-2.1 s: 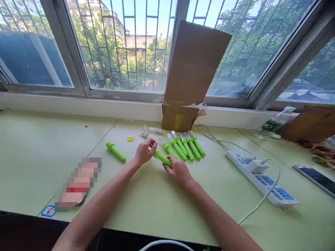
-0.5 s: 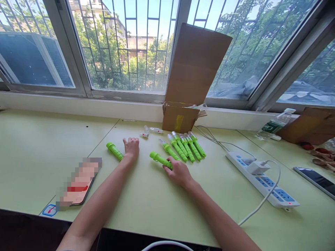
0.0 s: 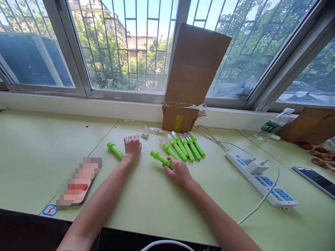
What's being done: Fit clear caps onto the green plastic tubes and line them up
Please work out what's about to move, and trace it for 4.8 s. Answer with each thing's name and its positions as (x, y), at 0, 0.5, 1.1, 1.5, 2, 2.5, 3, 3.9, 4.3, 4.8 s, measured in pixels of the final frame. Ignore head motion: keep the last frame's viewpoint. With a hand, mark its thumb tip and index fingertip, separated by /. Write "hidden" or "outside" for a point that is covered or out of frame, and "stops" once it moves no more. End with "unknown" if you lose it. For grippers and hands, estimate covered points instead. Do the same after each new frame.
green plastic tube: (162, 158) (171, 150) (174, 150) (173, 151) (173, 151) (173, 150) (173, 150) (174, 150) (169, 152) (166, 153)
yellow plastic ring: hidden (152, 144) (167, 154) (165, 159) (163, 160) (164, 156) (165, 156) (167, 156) (163, 152) (158, 144)
left hand: (138, 142)/(138, 141) (151, 145)/(151, 145) (167, 157)/(168, 153) (168, 157)/(167, 151) (166, 158)/(167, 151) (165, 158)/(164, 159) (165, 158)/(166, 155) (169, 162)/(169, 162) (167, 157)/(166, 153) (159, 146)/(159, 145)
right hand: (164, 165)/(166, 163) (169, 158)/(172, 156) (167, 156)/(170, 158) (167, 157)/(168, 160) (167, 158)/(167, 159) (168, 157)/(168, 159) (167, 158)/(168, 160) (168, 157)/(170, 161) (167, 158)/(167, 160) (165, 160)/(166, 163)

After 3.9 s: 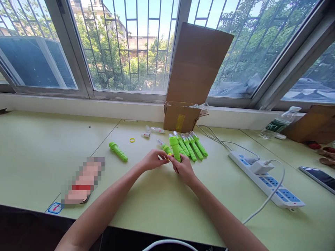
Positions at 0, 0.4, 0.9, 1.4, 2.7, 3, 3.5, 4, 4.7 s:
green plastic tube: (176, 149) (171, 151) (168, 153) (169, 154) (169, 156) (169, 156) (171, 153) (168, 156) (168, 156)
yellow plastic ring: (169, 155) (165, 152) (159, 144) (159, 145) stops
left hand: (171, 161)/(170, 162) (168, 157)/(168, 153) (161, 146)/(160, 145) (163, 149)/(161, 145) (162, 151)/(158, 149) (163, 152)/(157, 151) (159, 145)/(156, 146) (160, 148)/(160, 148) (160, 150)/(159, 149)

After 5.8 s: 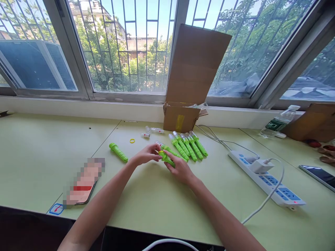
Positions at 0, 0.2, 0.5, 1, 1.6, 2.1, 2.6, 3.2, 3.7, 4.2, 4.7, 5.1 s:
green plastic tube: (168, 159) (169, 159) (170, 158) (170, 158) (171, 157) (173, 156) (173, 157) (173, 156) (175, 163) stops
yellow plastic ring: (161, 152) (162, 151) (163, 151) (164, 150) (165, 148) stops
left hand: (164, 158)/(162, 155) (164, 158)/(162, 155) (166, 156)/(162, 154) (167, 156)/(162, 154) (168, 152)/(161, 152) (168, 152)/(164, 153) (168, 154)/(166, 154) (166, 152)/(164, 147) (165, 152)/(165, 150) (164, 152)/(164, 152) stops
right hand: (166, 164)/(164, 151) (167, 164)/(164, 151) (168, 162)/(165, 149) (168, 162)/(166, 150) (167, 158)/(167, 148) (170, 156)/(170, 147) (170, 159)/(168, 146) (170, 156)/(171, 146) (170, 156)/(168, 157) (169, 158)/(169, 159) stops

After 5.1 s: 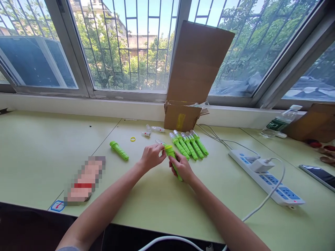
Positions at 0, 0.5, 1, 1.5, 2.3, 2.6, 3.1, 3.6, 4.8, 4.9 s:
green plastic tube: (174, 162) (174, 162) (173, 162) (174, 162) (171, 157) (170, 157) (172, 156) (170, 157) stops
right hand: (170, 157)/(169, 159) (170, 157)/(170, 158) (168, 158)/(169, 160) (169, 157)/(169, 159) (170, 163)/(170, 145) (170, 164)/(169, 146) (172, 163)/(170, 145) (170, 163)/(167, 146) stops

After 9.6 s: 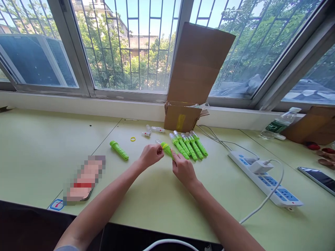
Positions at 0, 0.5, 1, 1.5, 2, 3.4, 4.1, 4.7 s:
right hand: (175, 160)/(171, 149) (176, 158)/(172, 147) (176, 161)/(169, 150) (178, 160)/(172, 148) (177, 157)/(172, 146) (176, 160)/(169, 149) (181, 159)/(168, 149) (176, 160)/(166, 153)

